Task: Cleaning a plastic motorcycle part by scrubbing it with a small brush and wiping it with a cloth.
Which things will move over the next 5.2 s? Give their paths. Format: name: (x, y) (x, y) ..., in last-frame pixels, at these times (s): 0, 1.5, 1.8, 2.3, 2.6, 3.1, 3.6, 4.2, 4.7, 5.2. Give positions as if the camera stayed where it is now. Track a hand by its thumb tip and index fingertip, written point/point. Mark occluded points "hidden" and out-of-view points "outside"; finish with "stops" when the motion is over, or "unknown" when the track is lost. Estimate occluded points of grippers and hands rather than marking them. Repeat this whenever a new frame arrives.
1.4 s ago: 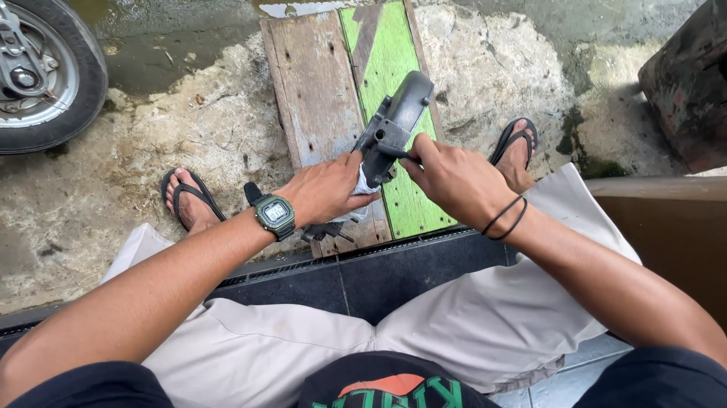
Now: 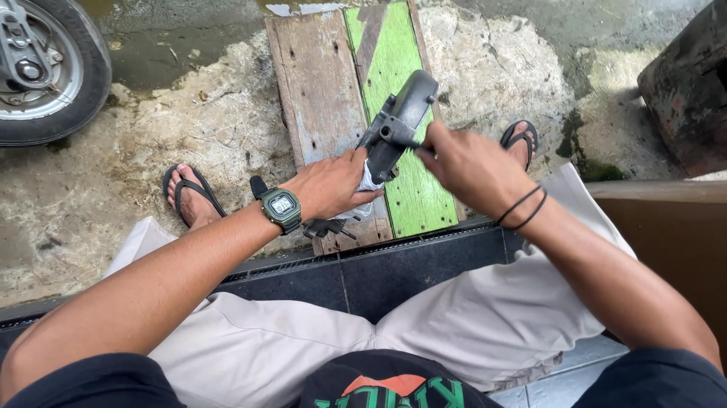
small black brush: (420, 147) (464, 84) (451, 97) (469, 125) (440, 149) (431, 155) (430, 149) (438, 147) (428, 153) (427, 141)
right hand: (421, 156)/(433, 157) (407, 110)/(413, 99) (441, 112)/(441, 110) (480, 143)/(470, 126) (456, 165)/(450, 147) (451, 174)/(442, 157) (447, 164)/(437, 151) (458, 166)/(450, 147) (450, 174)/(437, 153) (448, 159)/(438, 147)

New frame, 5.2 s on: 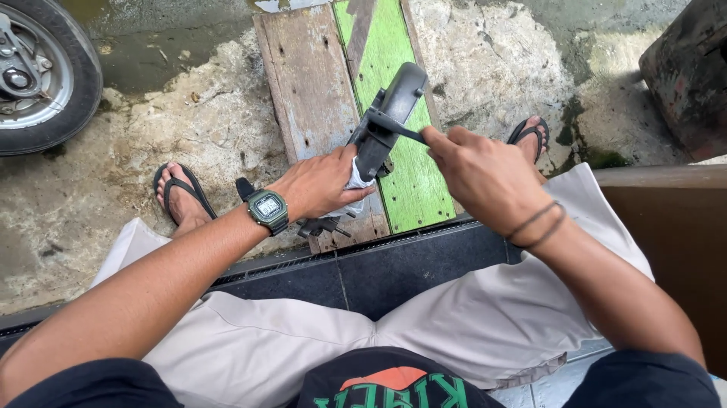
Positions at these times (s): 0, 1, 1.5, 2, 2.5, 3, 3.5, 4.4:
small black brush: (415, 136) (428, 147) (414, 160) (423, 148) (424, 145) (429, 128) (431, 116) (418, 141)
right hand: (436, 153)/(427, 141) (446, 166)/(436, 151) (436, 178)/(424, 160) (446, 167)/(436, 147) (448, 161)/(434, 145) (450, 147)/(440, 134) (454, 126)/(441, 120) (441, 160)/(430, 144)

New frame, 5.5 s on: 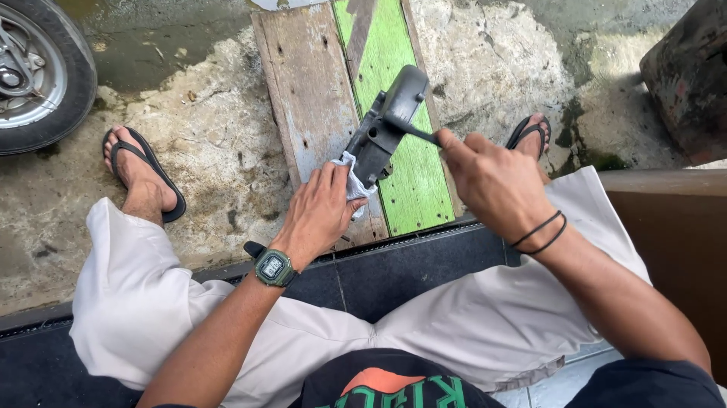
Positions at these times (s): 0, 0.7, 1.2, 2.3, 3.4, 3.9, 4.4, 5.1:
dark grey motorcycle casing: (379, 134) (380, 136) (383, 136) (370, 133) (369, 134) (367, 128) (371, 126) (357, 138)
small black brush: (427, 136) (442, 120) (442, 121) (427, 144) (397, 145) (459, 89) (409, 136) (400, 129)
white cloth: (356, 181) (358, 183) (359, 181) (343, 177) (344, 181) (346, 177) (350, 178) (335, 192)
small black mechanical part: hidden hidden hidden (381, 167) (380, 158) (381, 160) (381, 160) (377, 150)
left hand: (368, 202)/(346, 177) (368, 203)/(346, 182) (373, 201)/(350, 182) (350, 192)/(336, 169) (350, 198)/(336, 176) (359, 196)/(339, 170) (359, 195)/(344, 172) (344, 204)/(331, 179)
right hand: (447, 154)/(436, 137) (464, 137)/(452, 126) (468, 138)/(450, 121) (416, 177)/(426, 169) (382, 155)/(385, 148) (463, 110)/(454, 103) (390, 160)/(400, 153) (384, 145)/(387, 138)

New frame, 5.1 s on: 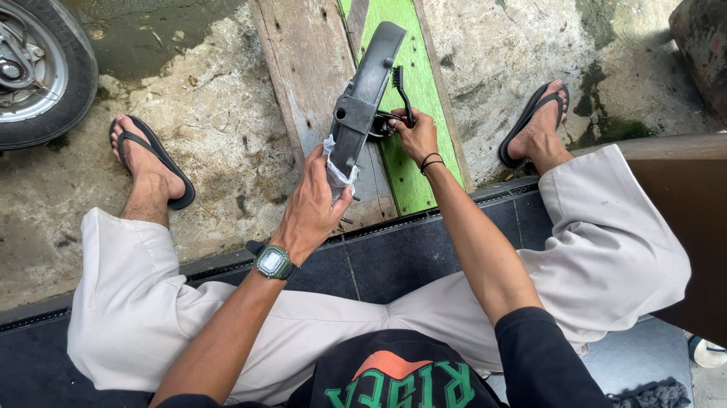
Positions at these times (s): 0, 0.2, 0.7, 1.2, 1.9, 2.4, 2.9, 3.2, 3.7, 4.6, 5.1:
dark grey motorcycle casing: (358, 111) (348, 109) (358, 117) (376, 108) (364, 103) (360, 112) (366, 115) (376, 124) (383, 124) (380, 114) (382, 108)
small black brush: (406, 102) (401, 98) (401, 97) (407, 102) (406, 88) (403, 102) (403, 109) (408, 121) hidden hidden (468, 32)
white cloth: (338, 170) (331, 170) (336, 180) (355, 164) (342, 158) (335, 170) (341, 176) (350, 184) (359, 183) (363, 176) (364, 172)
left hand: (348, 182)/(334, 157) (341, 181)/(325, 156) (345, 192)/(331, 168) (364, 180)/(349, 157) (351, 169)/(335, 142) (346, 184)/(331, 160) (352, 191)/(336, 171) (361, 197)/(345, 175) (369, 200)/(354, 178) (372, 193)/(356, 169) (380, 186)/(351, 153)
right hand: (390, 120)/(393, 112) (389, 118)/(391, 113) (380, 110)/(383, 107) (384, 101)/(389, 101) (394, 108)/(395, 103) (397, 117)/(396, 112) (389, 122)/(391, 117) (387, 124)/(390, 120) (386, 123)/(393, 120) (380, 109)/(383, 109) (474, 45)/(463, 55)

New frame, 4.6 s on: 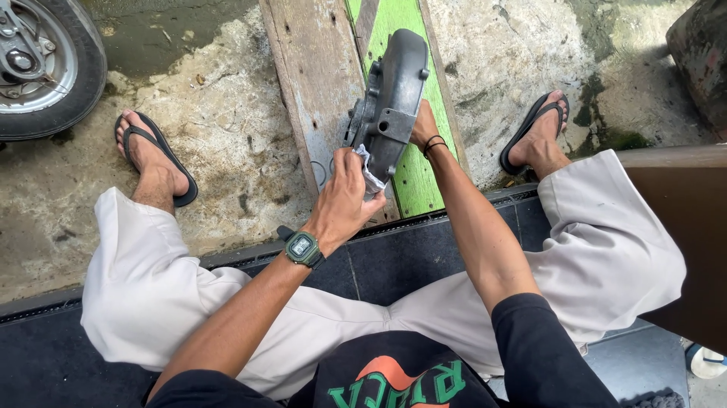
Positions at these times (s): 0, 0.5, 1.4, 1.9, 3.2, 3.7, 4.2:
dark grey motorcycle casing: (389, 113) (391, 107) (382, 104) stops
small black brush: hidden (476, 37) (418, 129) (414, 125) (414, 125) (428, 89) (424, 100)
white cloth: (370, 173) (371, 170) (361, 166) (358, 161) (362, 167) (366, 175) (364, 174)
left hand: (379, 190)/(363, 167) (386, 184)/(359, 151) (377, 181)/(347, 117) (384, 172)/(348, 104) (385, 176)/(345, 126) (386, 183)/(344, 169) (381, 183)/(345, 169)
right hand: (386, 110)/(389, 111) (482, 50)/(470, 59) (448, 137)/(435, 121) (438, 137)/(427, 119) (434, 135)/(424, 118) (437, 76)/(463, 86) (396, 110)/(444, 105)

